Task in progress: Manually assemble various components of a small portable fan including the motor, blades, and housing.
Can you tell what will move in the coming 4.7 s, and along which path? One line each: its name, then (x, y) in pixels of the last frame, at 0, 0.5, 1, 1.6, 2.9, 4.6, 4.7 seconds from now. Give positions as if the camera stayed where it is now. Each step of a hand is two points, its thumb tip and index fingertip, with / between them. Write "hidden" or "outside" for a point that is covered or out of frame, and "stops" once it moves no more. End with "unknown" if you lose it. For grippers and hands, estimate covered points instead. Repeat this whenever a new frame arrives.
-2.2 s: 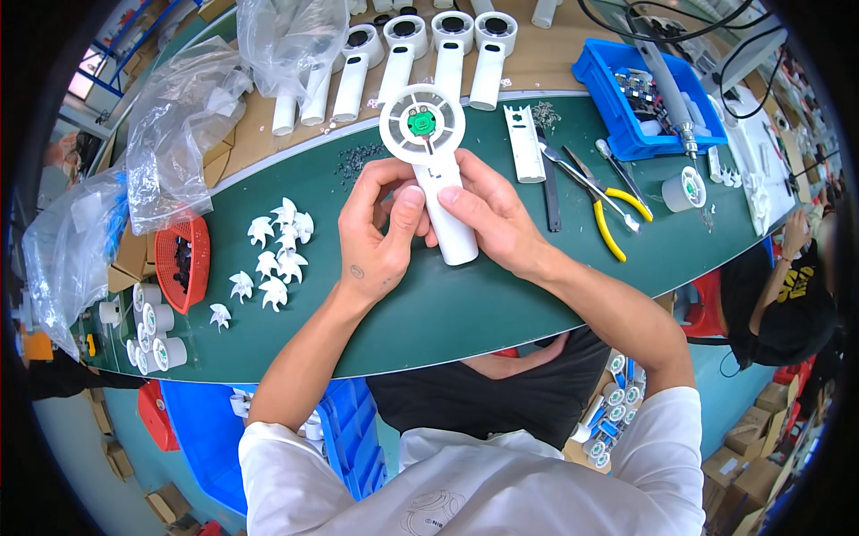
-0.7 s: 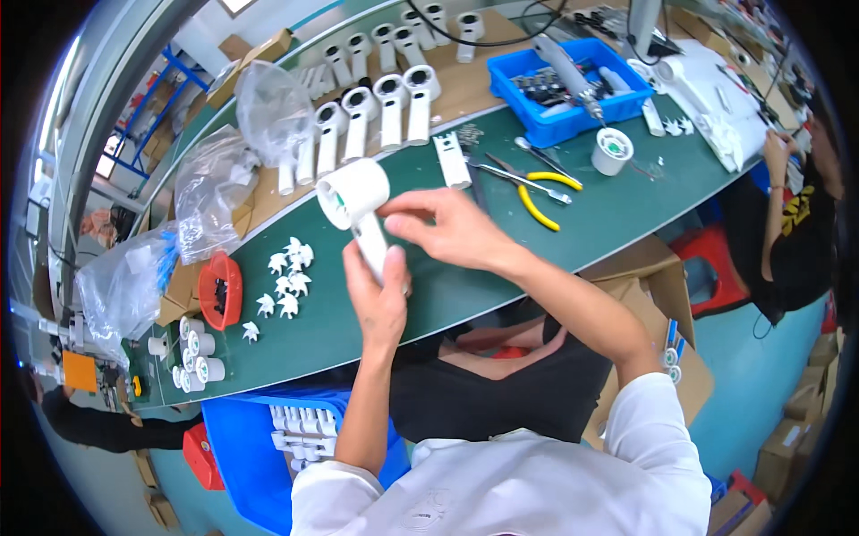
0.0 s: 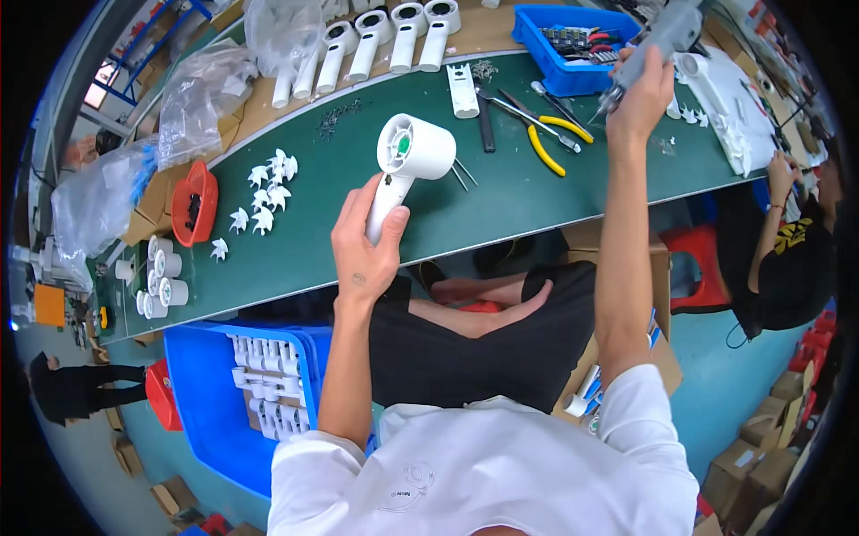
white handheld fan body: (403, 169) (404, 189) (386, 177) (381, 156) (482, 249) (407, 183) (413, 183)
white fan handle cover: (385, 206) (385, 213) (383, 211) (395, 218) (464, 284) (316, 203) (316, 203)
gray electric screwdriver: (655, 51) (465, 79) (484, 34) (583, 17) hidden (597, 26) (596, 24)
left hand: (401, 209)/(382, 180) (386, 226)/(371, 193) (382, 220)/(356, 193) (345, 196)/(387, 182) (479, 290)/(462, 267) (395, 214)/(387, 180) (395, 214)/(388, 179)
right hand: (640, 40)/(634, 37) (540, 42)/(403, 40) outside (578, 23)/(597, 7) (537, 219)/(495, 189) (589, 20)/(608, 26) (592, 22)/(609, 30)

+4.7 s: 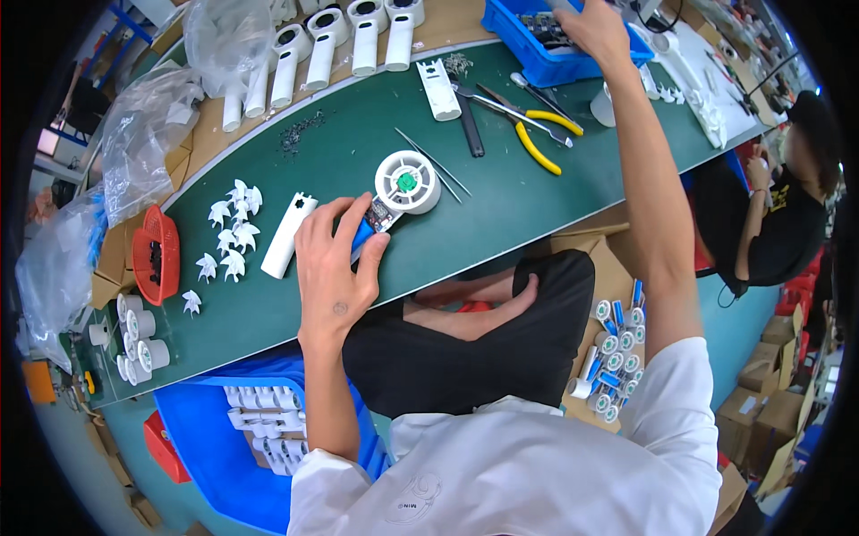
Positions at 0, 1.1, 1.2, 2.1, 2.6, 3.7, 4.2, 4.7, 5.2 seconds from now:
white handheld fan body: (393, 200) (389, 214) (388, 214) (385, 219) (378, 221) (377, 223) (386, 215) stops
gray electric screwdriver: (570, 8) (374, 117) (363, 121) (337, 139) (368, 121) (368, 102) (338, 114) (365, 105) (371, 103)
right hand: (565, 6)/(581, 13) (465, 39)/(276, 95) (364, 30)/(286, 118) (336, 57)/(277, 143) (307, 179)/(375, 91) (381, 87)/(339, 75) (359, 57)/(292, 167) (332, 161)/(378, 67) (349, 163)/(361, 74)

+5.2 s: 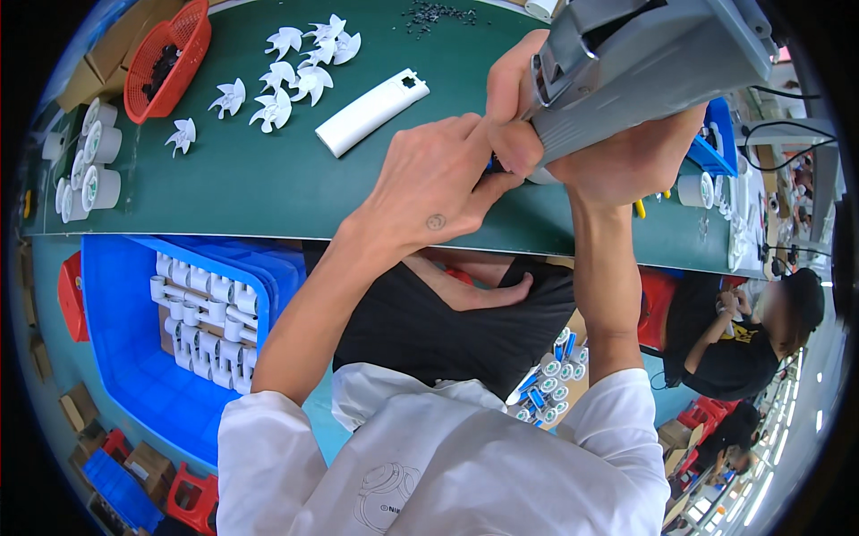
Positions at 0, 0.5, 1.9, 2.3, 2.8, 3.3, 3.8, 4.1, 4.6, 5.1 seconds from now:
white handheld fan body: (494, 165) (505, 166) (530, 163) (529, 164) (527, 164) (516, 164) (507, 167) (506, 167) (501, 167) (509, 166)
gray electric screwdriver: (638, 78) (642, 71) (621, 149) (620, 148) (661, 159) (691, 165) (674, 154) (671, 146) (673, 141) (672, 134)
left hand: (501, 183)/(484, 155) (506, 186)/(484, 156) (501, 189)/(502, 148) (499, 188)/(501, 146) (495, 189)/(496, 151) (500, 188)/(500, 151) (503, 186)/(498, 155) (503, 187)/(497, 155) (503, 186)/(494, 159) (503, 185)/(499, 153)
right hand: (537, 92)/(665, 58) (547, 85)/(673, 58) (569, 170)/(575, 148) (568, 169)/(574, 148) (659, 168)/(618, 124) (766, 230)/(680, 41) (754, 219)/(623, 41) (751, 214)/(611, 44) (592, 136)/(682, 99) (607, 140)/(648, 72)

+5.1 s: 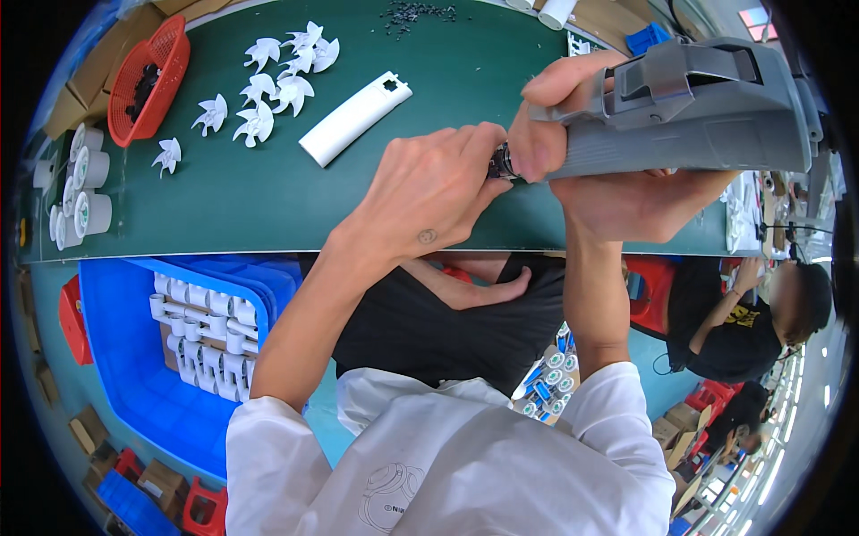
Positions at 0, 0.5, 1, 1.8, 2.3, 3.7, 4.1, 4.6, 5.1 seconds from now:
white handheld fan body: (499, 163) (491, 162) (528, 170) (528, 168) (528, 171) (496, 156) (487, 161) stops
gray electric screwdriver: (664, 123) (668, 143) (640, 60) (621, 53) (612, 52) (665, 112) (652, 108) (647, 96) (658, 94)
left hand: (494, 183)/(488, 151) (490, 183)/(485, 147) (494, 186)/(499, 133) (495, 190)/(500, 147) (494, 190)/(500, 148) (493, 180)/(490, 139) (491, 181)/(486, 144) (496, 177)/(478, 161) (498, 178)/(484, 157)
right hand: (598, 133)/(636, 60) (761, 167)/(649, 45) (712, 54)/outside (692, 34)/outside (680, 25)/outside (736, 148)/(579, 39) (738, 160)/(597, 34) (745, 156)/(582, 23) (750, 144)/(591, 19)

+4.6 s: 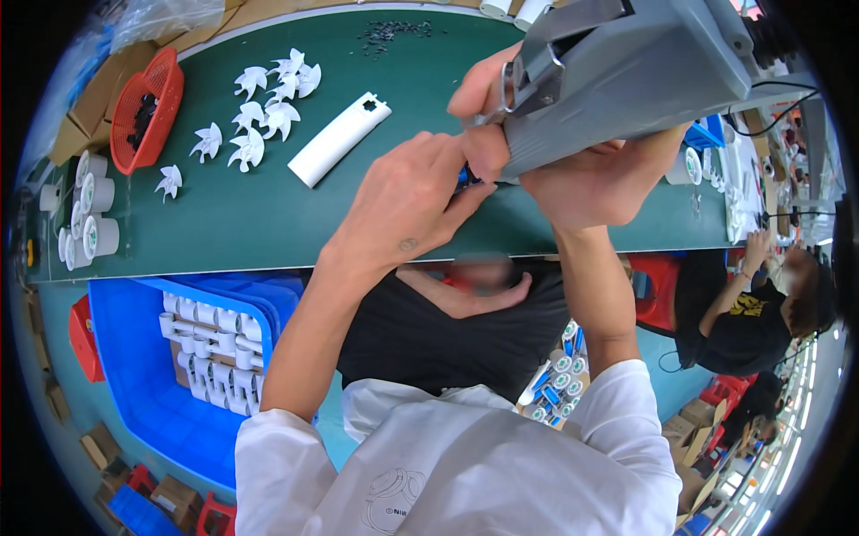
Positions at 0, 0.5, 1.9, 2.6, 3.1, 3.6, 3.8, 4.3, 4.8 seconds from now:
white handheld fan body: (467, 176) (469, 175) (494, 140) (479, 135) (478, 147) (471, 145) (471, 147) (469, 148) (461, 142)
gray electric screwdriver: (611, 91) (620, 87) (694, 135) (705, 193) (666, 128) (663, 113) (634, 110) (636, 117) (640, 135)
left hand: (480, 186)/(460, 172) (482, 187)/(465, 168) (473, 195)/(463, 160) (467, 196)/(468, 164) (446, 184)/(439, 150) (445, 186)/(436, 139) (448, 191)/(436, 143) (449, 193)/(437, 152) (443, 182)/(428, 139)
right hand: (723, 140)/(537, 26) (727, 126)/(542, 21) (774, 158)/(700, 80) (758, 236)/(708, 153) (749, 146)/(688, 87) (650, 129)/(678, 115) (629, 135)/(657, 111) (643, 152)/(654, 138) (566, 175)/(563, 159)

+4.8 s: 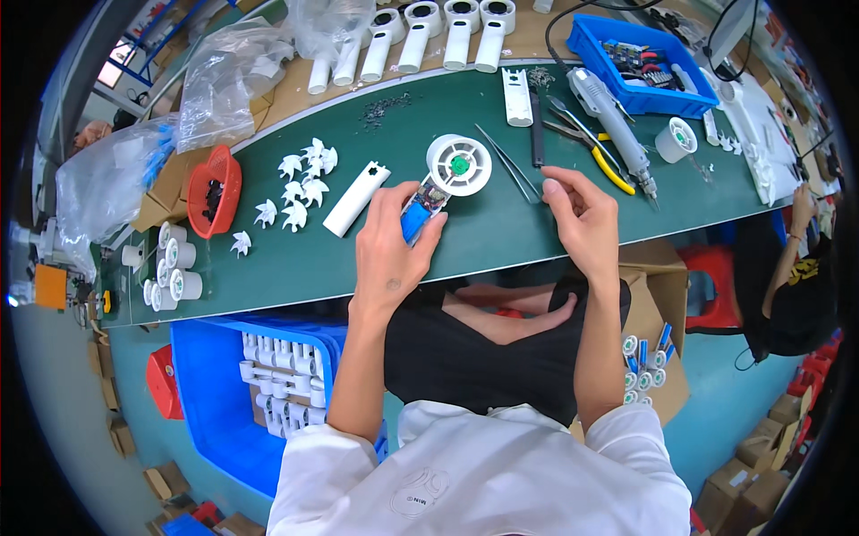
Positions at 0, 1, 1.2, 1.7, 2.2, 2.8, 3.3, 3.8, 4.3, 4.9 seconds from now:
white handheld fan body: (444, 182) (464, 206) (463, 208) (458, 207) (427, 203) (409, 196) (437, 224) (458, 227) (464, 217) (462, 209)
left hand: (439, 217)/(417, 187) (467, 250)/(439, 214) (466, 251)/(437, 216) (465, 251)/(432, 215) (447, 248)/(406, 215) (414, 233)/(397, 199) (452, 257)/(406, 227) (468, 254)/(432, 226) (469, 253)/(446, 222) (469, 250)/(448, 228)
right hand: (549, 185)/(546, 172) (471, 248)/(473, 237) (472, 248)/(473, 236) (465, 256)/(468, 236) (443, 244)/(447, 242) (419, 241)/(434, 252) (446, 271)/(461, 254) (463, 262)/(471, 255) (470, 251)/(471, 247) (467, 249)/(468, 248)

